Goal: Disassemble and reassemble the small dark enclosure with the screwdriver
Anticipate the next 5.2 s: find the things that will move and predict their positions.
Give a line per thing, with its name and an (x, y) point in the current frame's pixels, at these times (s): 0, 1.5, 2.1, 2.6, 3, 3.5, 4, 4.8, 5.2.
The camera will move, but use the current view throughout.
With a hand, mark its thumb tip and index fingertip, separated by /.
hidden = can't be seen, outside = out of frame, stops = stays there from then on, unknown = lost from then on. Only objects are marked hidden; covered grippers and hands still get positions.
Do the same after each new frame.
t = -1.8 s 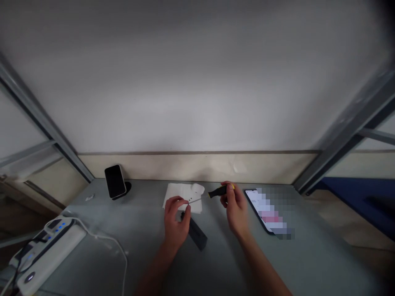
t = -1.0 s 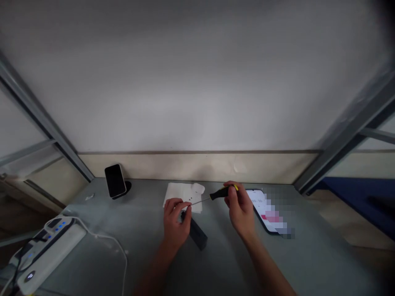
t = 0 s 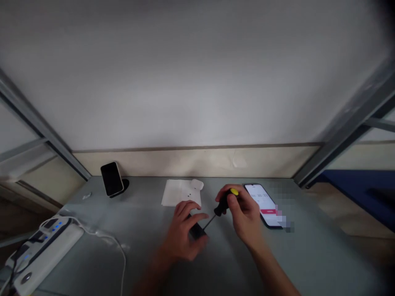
black and yellow screwdriver: (222, 206) (213, 212) (212, 210) (212, 208) (208, 214) (212, 212) (212, 214) (216, 211) (218, 210)
left hand: (208, 236)/(209, 216) (205, 234)/(207, 224) (206, 233)/(207, 225) (207, 233)/(205, 228) unknown
right hand: (228, 192)/(222, 192) (217, 205)/(207, 204) (216, 204)/(208, 200) (216, 202)/(207, 198) (206, 211)/(204, 207) (208, 206)/(209, 206) (209, 203)/(209, 209) unknown

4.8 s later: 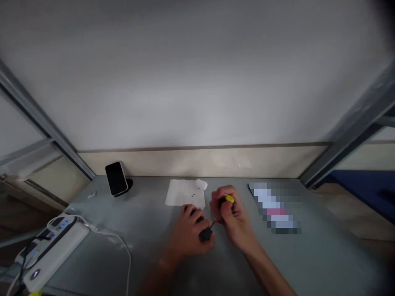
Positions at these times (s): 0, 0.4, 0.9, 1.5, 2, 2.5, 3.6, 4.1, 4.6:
black and yellow screwdriver: (222, 211) (224, 210) (221, 213) (227, 208) (221, 210) (219, 210) (216, 212) stops

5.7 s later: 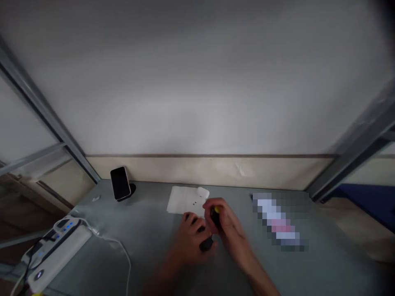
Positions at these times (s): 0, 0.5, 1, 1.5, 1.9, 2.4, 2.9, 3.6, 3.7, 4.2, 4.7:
black and yellow screwdriver: (215, 218) (220, 215) (219, 217) (218, 218) (219, 207) (220, 195) (218, 196) (228, 193) (228, 196) (225, 199) (222, 199)
small dark enclosure: (201, 236) (201, 236) (201, 235) (201, 236) (200, 238) (198, 237) (200, 240) (209, 229) (208, 228) (203, 227) (204, 228)
tiny black screw: (196, 202) (196, 202) (196, 202) (196, 202) (196, 202) (196, 202) (195, 204) (201, 198) (202, 205) (202, 212) hidden
left hand: (215, 241)/(211, 236) (214, 241)/(211, 236) (214, 241)/(211, 235) (215, 242)/(212, 233) (205, 230)/(208, 223) (191, 211)/(193, 222) (203, 243)/(206, 225) (205, 235)/(206, 225) (204, 229)/(205, 223) (191, 209)/(195, 217) (197, 216)/(199, 217)

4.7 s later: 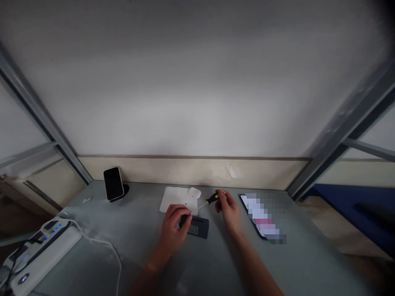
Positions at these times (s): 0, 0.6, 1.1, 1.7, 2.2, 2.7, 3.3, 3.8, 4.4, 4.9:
black and yellow screwdriver: (212, 199) (213, 198) (212, 196) (214, 196) (223, 198) (225, 204) (218, 205) (219, 205) (219, 211) (226, 209)
left hand: (189, 215)/(191, 215) (187, 213)/(190, 214) (186, 212)/(190, 213) (189, 213)/(192, 211) (197, 223)/(197, 212) (198, 224)/(201, 221) (200, 224)/(201, 222) (200, 224)/(200, 223) (200, 224)/(201, 224) (197, 222)/(200, 222)
right hand: (219, 189)/(215, 195) (220, 189)/(217, 194) (221, 192)/(217, 184) (218, 193)/(220, 183) (228, 192)/(230, 182) (229, 195)/(229, 184) (222, 199)/(217, 188) (222, 199)/(215, 191) (217, 200)/(218, 198) (223, 195)/(229, 196)

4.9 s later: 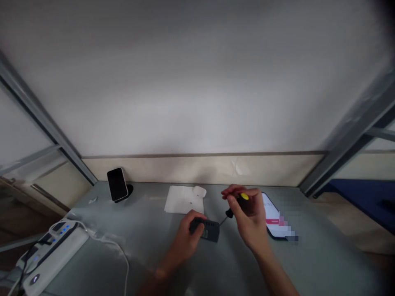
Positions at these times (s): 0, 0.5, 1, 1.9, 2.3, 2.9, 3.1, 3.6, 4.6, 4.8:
black and yellow screwdriver: (233, 209) (232, 204) (215, 196) (214, 198) (212, 196) (212, 197) (213, 197) (214, 199) (233, 193) (234, 193)
small dark enclosure: (206, 229) (203, 227) (198, 224) (197, 225) (197, 225) (197, 225) (197, 225) (197, 225) (200, 222) (203, 222)
tiny black screw: (191, 203) (191, 203) (191, 203) (192, 205) (185, 204) hidden hidden hidden (203, 202) (205, 204)
left hand: (203, 222)/(206, 222) (200, 221)/(203, 220) (191, 214)/(196, 213) (178, 203)/(180, 203) (181, 203)/(183, 202) (184, 206)/(185, 208) (183, 206)/(184, 209) (185, 208)/(185, 211) (198, 231)/(200, 218) (202, 230)/(204, 216)
right hand: (230, 195)/(236, 195) (242, 190)/(233, 192) (221, 190)/(218, 191) (219, 191)/(216, 193) (221, 190)/(217, 192) (221, 191)/(216, 192) (222, 190)/(217, 192) (223, 189)/(218, 192) (247, 184)/(236, 187) (249, 184)/(238, 187)

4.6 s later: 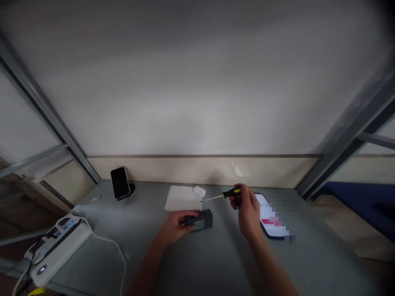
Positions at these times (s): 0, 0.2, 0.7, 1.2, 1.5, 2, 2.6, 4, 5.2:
black and yellow screwdriver: (230, 193) (232, 194) (230, 196) (234, 205) (232, 211) (230, 212) (223, 216) (217, 215) (224, 209)
small dark enclosure: (199, 220) (202, 220) (208, 230) (207, 230) (204, 228) (203, 228) (203, 228) (203, 229) (204, 223)
tiny black screw: (202, 201) (203, 202) (210, 206) hidden hidden hidden hidden hidden hidden
left hand: (197, 229)/(198, 217) (201, 228)/(202, 215) (205, 246)/(208, 226) (216, 251)/(209, 216) (211, 248)/(212, 227) (210, 248)/(211, 228) (213, 247)/(212, 229) (213, 248)/(209, 228) (216, 244)/(207, 210)
right hand: (243, 185)/(234, 187) (245, 185)/(236, 187) (244, 185)/(235, 188) (244, 187)/(234, 193) (241, 193)/(233, 200) (235, 196)/(229, 201) (219, 214)/(219, 212) (212, 205)/(218, 208) (225, 192)/(223, 196)

